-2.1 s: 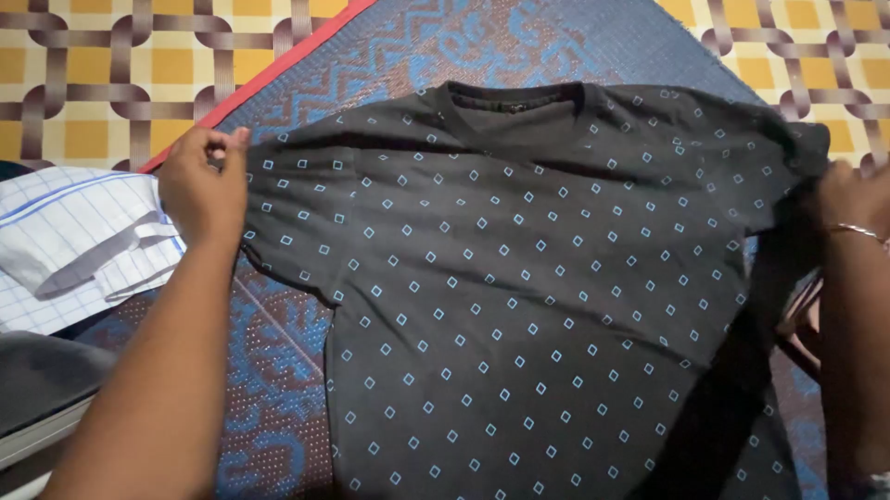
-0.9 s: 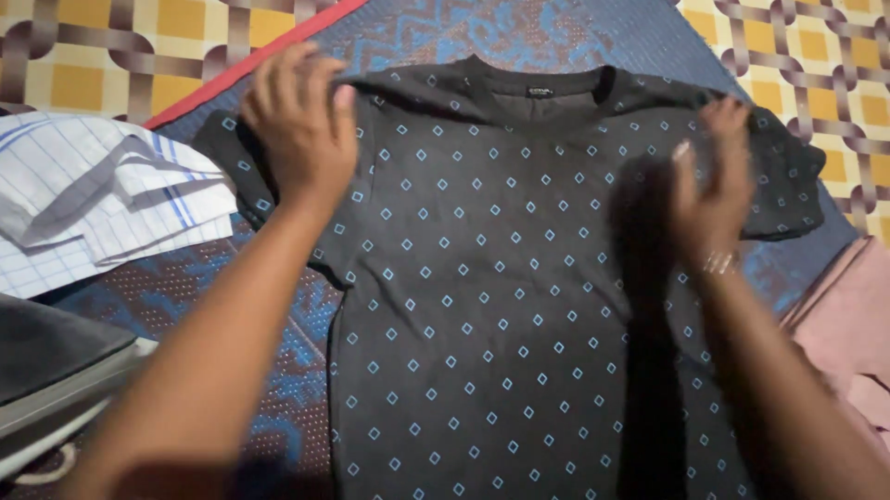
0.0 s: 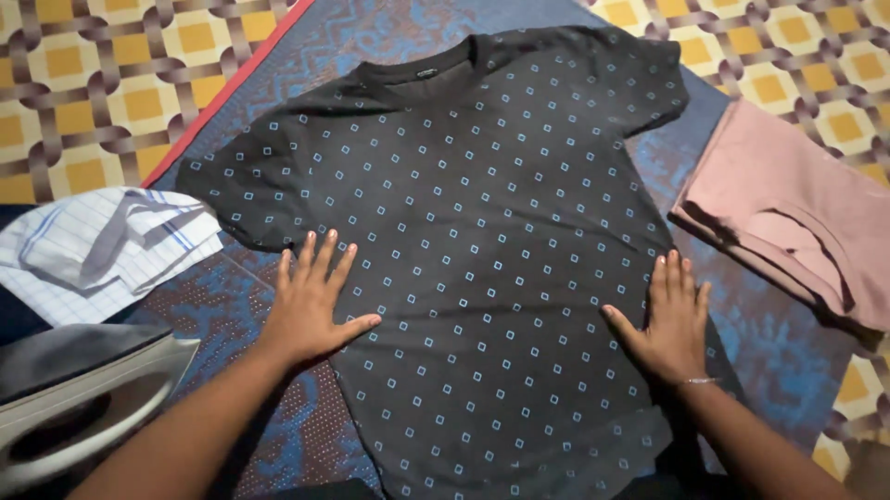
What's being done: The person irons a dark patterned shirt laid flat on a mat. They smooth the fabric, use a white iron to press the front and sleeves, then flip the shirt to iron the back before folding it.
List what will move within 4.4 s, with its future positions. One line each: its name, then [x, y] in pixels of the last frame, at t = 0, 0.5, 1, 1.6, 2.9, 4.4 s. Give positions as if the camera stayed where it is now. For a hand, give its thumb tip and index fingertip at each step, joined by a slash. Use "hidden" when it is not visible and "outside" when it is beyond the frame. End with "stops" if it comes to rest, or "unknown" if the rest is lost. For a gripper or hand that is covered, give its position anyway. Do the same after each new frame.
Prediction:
white clothes iron: [76, 403] [76, 403] [76, 403] [76, 403] [418, 385] outside
bundled iron power cord: outside outside outside outside [208, 450] [343, 354]
left hand: [376, 323]/[350, 245] [450, 417]/[430, 325] outside/[464, 461] outside [406, 405]/[391, 379] [358, 438]/[325, 422]
right hand: [609, 312]/[665, 260] [559, 448]/[579, 355] outside/[551, 426] outside outside outside

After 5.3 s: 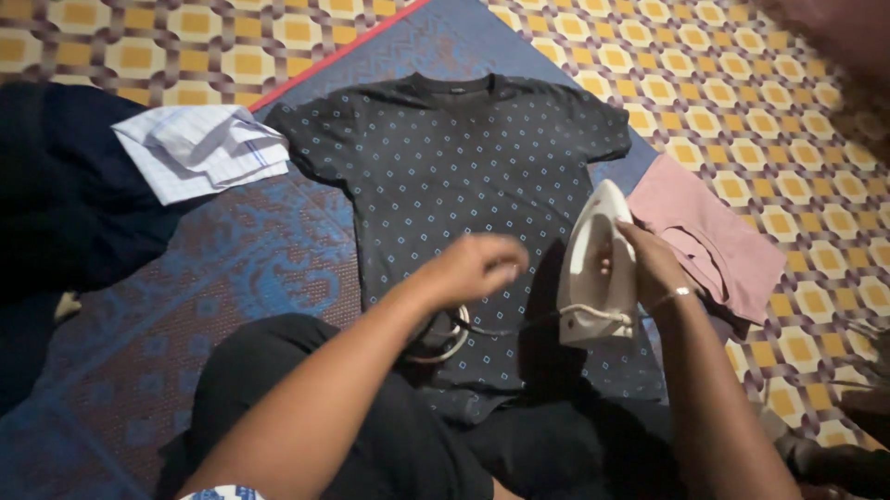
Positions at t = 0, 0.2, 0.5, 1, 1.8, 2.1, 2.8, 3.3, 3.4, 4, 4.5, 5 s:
white clothes iron: [598, 267] [575, 254] [537, 250] [546, 226] [580, 260] [583, 219] [615, 288] [609, 296] [607, 280] [598, 243] [580, 296] [548, 244]
bundled iron power cord: [445, 337] [445, 337] [442, 320] [440, 319] [449, 320] [456, 310] [454, 327] [461, 325] [462, 319] [457, 317] [465, 323] [471, 310]
left hand: [505, 275]/[511, 262] [455, 216]/[453, 200] [436, 296]/[434, 292] [432, 300]/[433, 297] [470, 291]/[463, 270] [466, 293]/[459, 272] [463, 292]/[445, 273] [476, 298]/[466, 276] [477, 301]/[465, 281] [484, 292]/[466, 283] [486, 290]/[467, 277] [494, 289]/[483, 278]
right hand: [618, 226]/[606, 237] [567, 217]/[572, 234] [536, 212]/[546, 198] [550, 185]/[564, 170] [585, 221]/[596, 210] [590, 177]/[607, 167] [633, 248]/[655, 239] [620, 258]/[637, 248] [615, 242]/[631, 232] [605, 202]/[622, 196] [580, 261]/[590, 246] [543, 210]/[552, 196]

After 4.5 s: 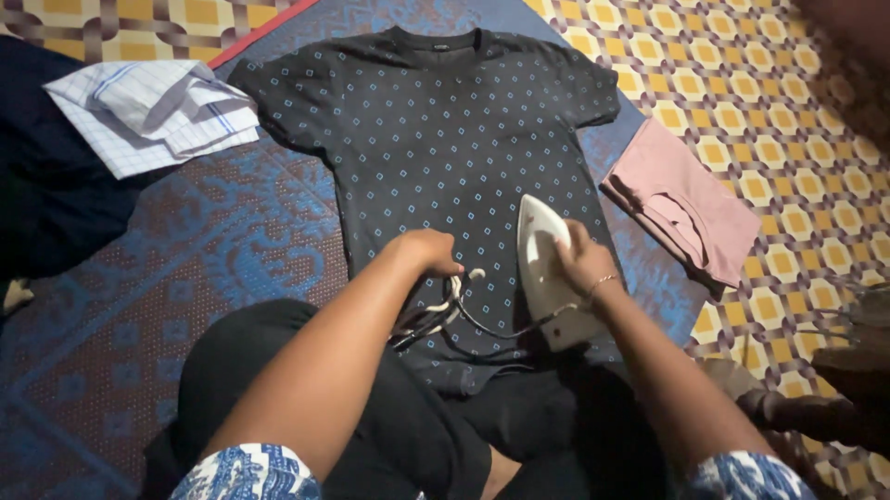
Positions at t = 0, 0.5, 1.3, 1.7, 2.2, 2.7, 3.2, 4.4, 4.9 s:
white clothes iron: [553, 274] [520, 216] [474, 239] [462, 235] [433, 194] [387, 262] [400, 222] [389, 200] [377, 174]
bundled iron power cord: [438, 310] [446, 301] [471, 325] [475, 338] [483, 310] [461, 338] [480, 330] [380, 252] [380, 252]
left hand: [460, 274]/[438, 258] [468, 273]/[456, 260] [456, 333]/[470, 315] [460, 340]/[462, 326] [460, 320]/[463, 309] [458, 344]/[466, 336] [464, 325]/[475, 318] [246, 22]/[256, 22] [249, 38]/[260, 43]
right hand: [557, 240]/[566, 223] [520, 185]/[528, 169] [468, 216]/[470, 188] [457, 214]/[463, 185] [426, 172]/[431, 146] [393, 267]/[380, 238] [387, 203]/[390, 171] [374, 179]/[374, 152] [344, 128]/[358, 107]

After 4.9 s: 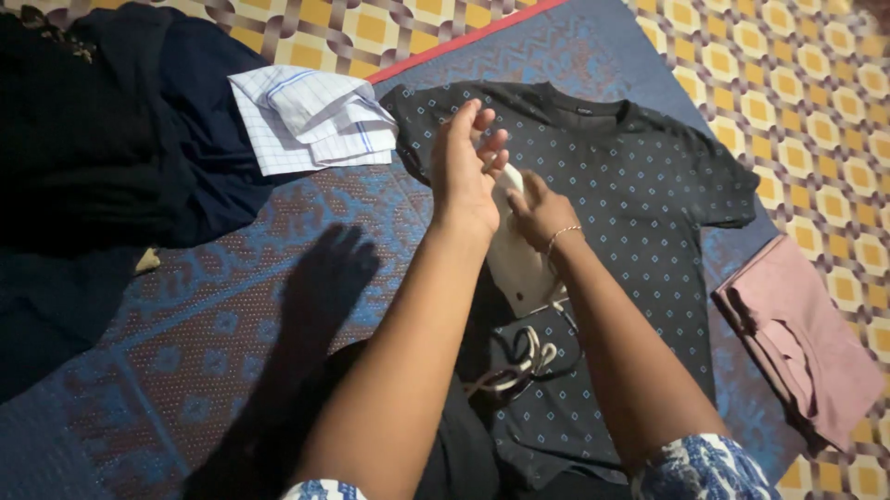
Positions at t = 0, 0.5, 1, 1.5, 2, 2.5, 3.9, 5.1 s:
white clothes iron: [523, 247] [518, 310] [527, 201] [583, 266] [576, 278] [561, 187] [552, 178] [515, 167]
left hand: [471, 105]/[475, 107] [452, 105]/[456, 109] [472, 100]/[475, 101] [488, 118]/[492, 117] [515, 138]/[516, 136] [527, 136]/[530, 134] [523, 131]/[527, 129] [529, 146]/[530, 145]
right hand: [509, 196]/[524, 175] [506, 266]/[516, 238] [529, 152]/[548, 134] [593, 229]/[611, 212] [583, 246]/[598, 223] [566, 141]/[583, 131] [541, 142]/[558, 117] [517, 137]/[536, 124]

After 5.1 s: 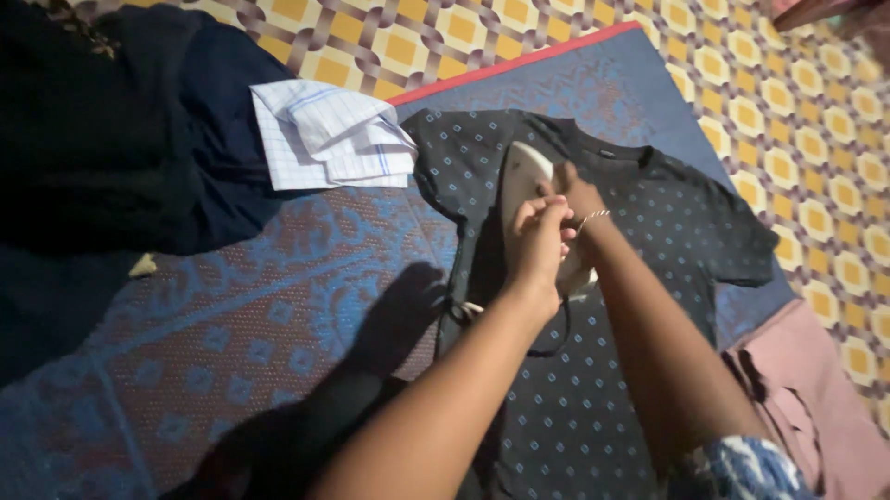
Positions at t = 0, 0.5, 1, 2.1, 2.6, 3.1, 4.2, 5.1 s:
white clothes iron: [535, 215] [529, 266] [564, 195] [614, 269] [613, 279] [607, 332] [598, 312] [594, 254]
left hand: [560, 205]/[561, 203] [567, 214]/[568, 211] [578, 210]/[581, 210] [580, 225]/[582, 224] stops
right hand: [541, 187]/[560, 176] [546, 243]/[554, 245] [577, 157]/[598, 153] [632, 228]/[656, 218] [629, 240]/[652, 234] [620, 294]/[641, 282] [611, 274]/[629, 262] [593, 227]/[609, 206]

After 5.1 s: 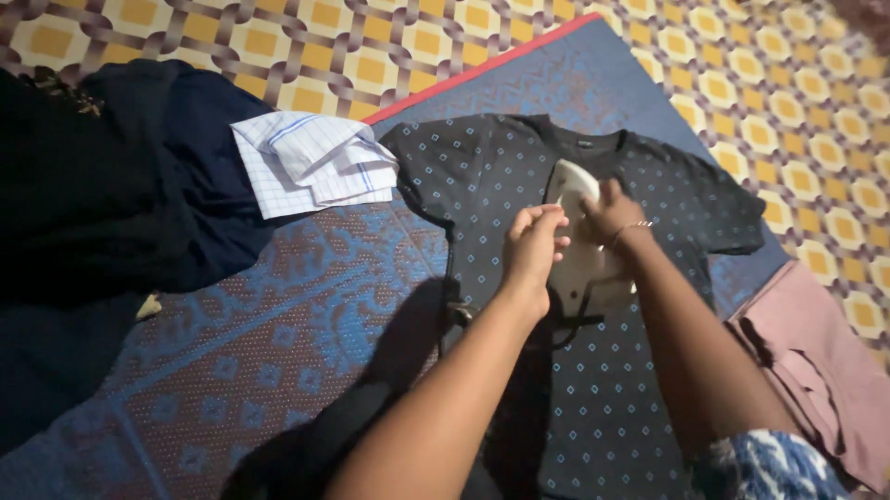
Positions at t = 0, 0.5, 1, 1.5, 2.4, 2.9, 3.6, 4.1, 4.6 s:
white clothes iron: [584, 239] [570, 244] [547, 180] [554, 270] [531, 211] [519, 291] [525, 206] [607, 338] [618, 255]
left hand: [557, 214]/[559, 212] [559, 216]/[562, 215] [565, 218]/[567, 217] [558, 212]/[560, 211] [546, 195]/[547, 193] [556, 199]/[557, 197] [553, 193]/[555, 192] [556, 206]/[558, 203] [568, 210]/[570, 210]
right hand: [579, 213]/[591, 190] [565, 200]/[582, 184] [549, 145]/[568, 129] [555, 253]/[566, 212] [527, 179]/[546, 164] [535, 280]/[543, 269] [523, 175]/[543, 161] [610, 301]/[626, 285] [626, 214]/[652, 208]

